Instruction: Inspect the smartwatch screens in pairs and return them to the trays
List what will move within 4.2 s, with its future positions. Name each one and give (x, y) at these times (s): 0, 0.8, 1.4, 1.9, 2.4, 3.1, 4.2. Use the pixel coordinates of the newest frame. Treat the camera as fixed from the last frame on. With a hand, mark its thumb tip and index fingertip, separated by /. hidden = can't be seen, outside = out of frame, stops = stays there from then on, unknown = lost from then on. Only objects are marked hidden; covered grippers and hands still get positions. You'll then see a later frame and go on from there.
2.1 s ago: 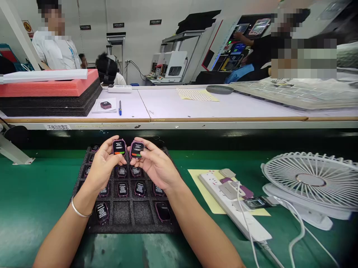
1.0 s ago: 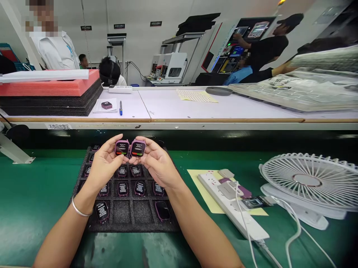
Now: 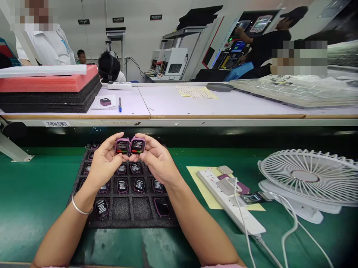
purple smartwatch: (123, 146) (123, 147) (127, 149) (125, 148) (122, 134) (114, 74) (119, 104)
purple smartwatch: (138, 145) (137, 147) (141, 147) (140, 147) (139, 134) (151, 71) (156, 101)
left hand: (126, 154)/(124, 134) (128, 153)/(124, 135) (127, 150)/(127, 137) (124, 153)/(127, 137) (124, 144)/(122, 118) (131, 92)/(113, 32) (137, 116)/(121, 76)
right hand: (138, 154)/(136, 136) (135, 152)/(134, 136) (136, 149)/(137, 139) (135, 154)/(136, 138) (146, 125)/(136, 124) (151, 92)/(141, 46) (156, 119)/(149, 84)

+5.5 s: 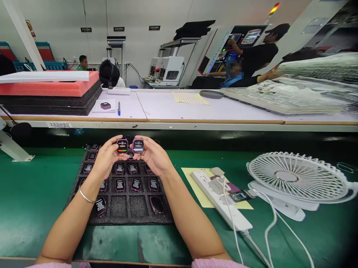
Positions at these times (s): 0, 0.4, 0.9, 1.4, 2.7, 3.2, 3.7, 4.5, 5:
purple smartwatch: (122, 145) (123, 147) (123, 147) (123, 145) (121, 146) (123, 146) (123, 147) (119, 148) (122, 198)
purple smartwatch: (138, 146) (137, 148) (136, 148) (137, 146) (135, 146) (137, 146) (136, 147) (135, 150) (140, 194)
left hand: (121, 144)/(122, 137) (121, 145)/(123, 138) (121, 145)/(123, 138) (121, 146)/(124, 137) (127, 152)/(122, 136) (126, 151)/(124, 137) (128, 152)/(124, 137) (128, 151)/(123, 142) (123, 206)/(124, 190)
right hand: (141, 140)/(135, 138) (140, 141)/(134, 140) (135, 146)/(133, 140) (138, 143)/(135, 140) (134, 154)/(133, 138) (137, 153)/(134, 139) (136, 152)/(134, 139) (137, 149)/(131, 143) (142, 204)/(133, 183)

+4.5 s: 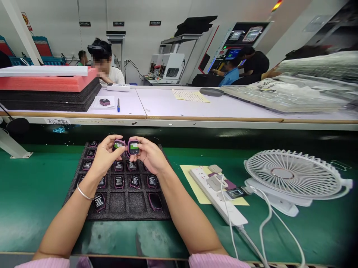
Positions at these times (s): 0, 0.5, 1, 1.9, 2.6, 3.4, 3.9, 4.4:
purple smartwatch: (119, 145) (120, 196) (119, 198) (118, 201) stops
purple smartwatch: (134, 147) (139, 191) (138, 201) stops
purple smartwatch: (155, 201) (155, 201) (155, 201) (159, 203) (110, 142) (113, 145) stops
purple smartwatch: hidden hidden hidden (178, 206) (123, 145) (127, 145) (129, 146) (131, 146)
left hand: (127, 148)/(123, 139) (122, 203)/(123, 186) (138, 205)/(136, 195) (162, 206)/(158, 201) (118, 144)/(115, 136) (120, 147)/(116, 136) stops
right hand: (136, 146)/(130, 140) (140, 200)/(132, 180) (156, 196)/(152, 184) (174, 203)/(169, 197) (125, 148)/(122, 137) (130, 147)/(124, 140) (132, 148)/(125, 139) (134, 146)/(125, 140)

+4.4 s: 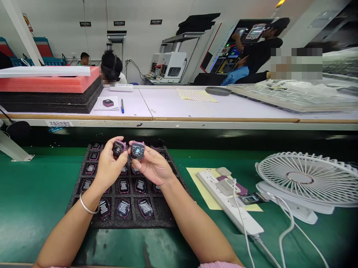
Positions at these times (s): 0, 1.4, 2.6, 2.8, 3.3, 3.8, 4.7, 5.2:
purple smartwatch: (119, 149) (118, 149) (120, 146) (122, 147) (125, 148) (125, 149) (127, 150) (128, 151)
left hand: (127, 152)/(123, 139) (127, 153)/(123, 139) (124, 144)/(118, 136) (121, 142)/(121, 135) (126, 150)/(124, 139) stops

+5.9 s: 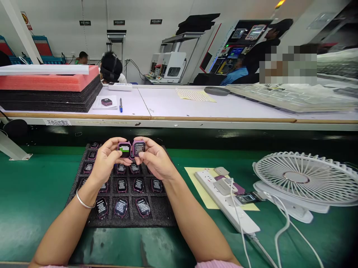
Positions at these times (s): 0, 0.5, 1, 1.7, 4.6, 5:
purple smartwatch: (139, 149) (141, 149) (141, 149) (141, 149) hidden (165, 206)
right hand: (137, 154)/(135, 140) (140, 143)/(136, 141) (137, 150)/(136, 142) (137, 149)/(136, 143) unknown

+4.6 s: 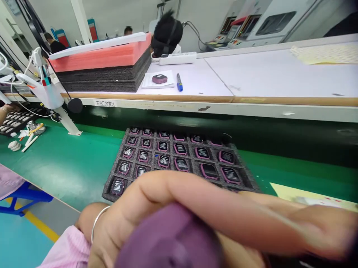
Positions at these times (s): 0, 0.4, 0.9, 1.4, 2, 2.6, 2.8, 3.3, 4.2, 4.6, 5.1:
purple smartwatch: hidden hidden hidden (171, 142) (185, 132) (187, 134) (188, 135) (192, 140) (192, 132) (208, 77) (251, 26)
purple smartwatch: hidden hidden hidden (251, 142) (220, 134) (218, 138) (220, 137) (228, 143) (226, 135) (278, 67) hidden

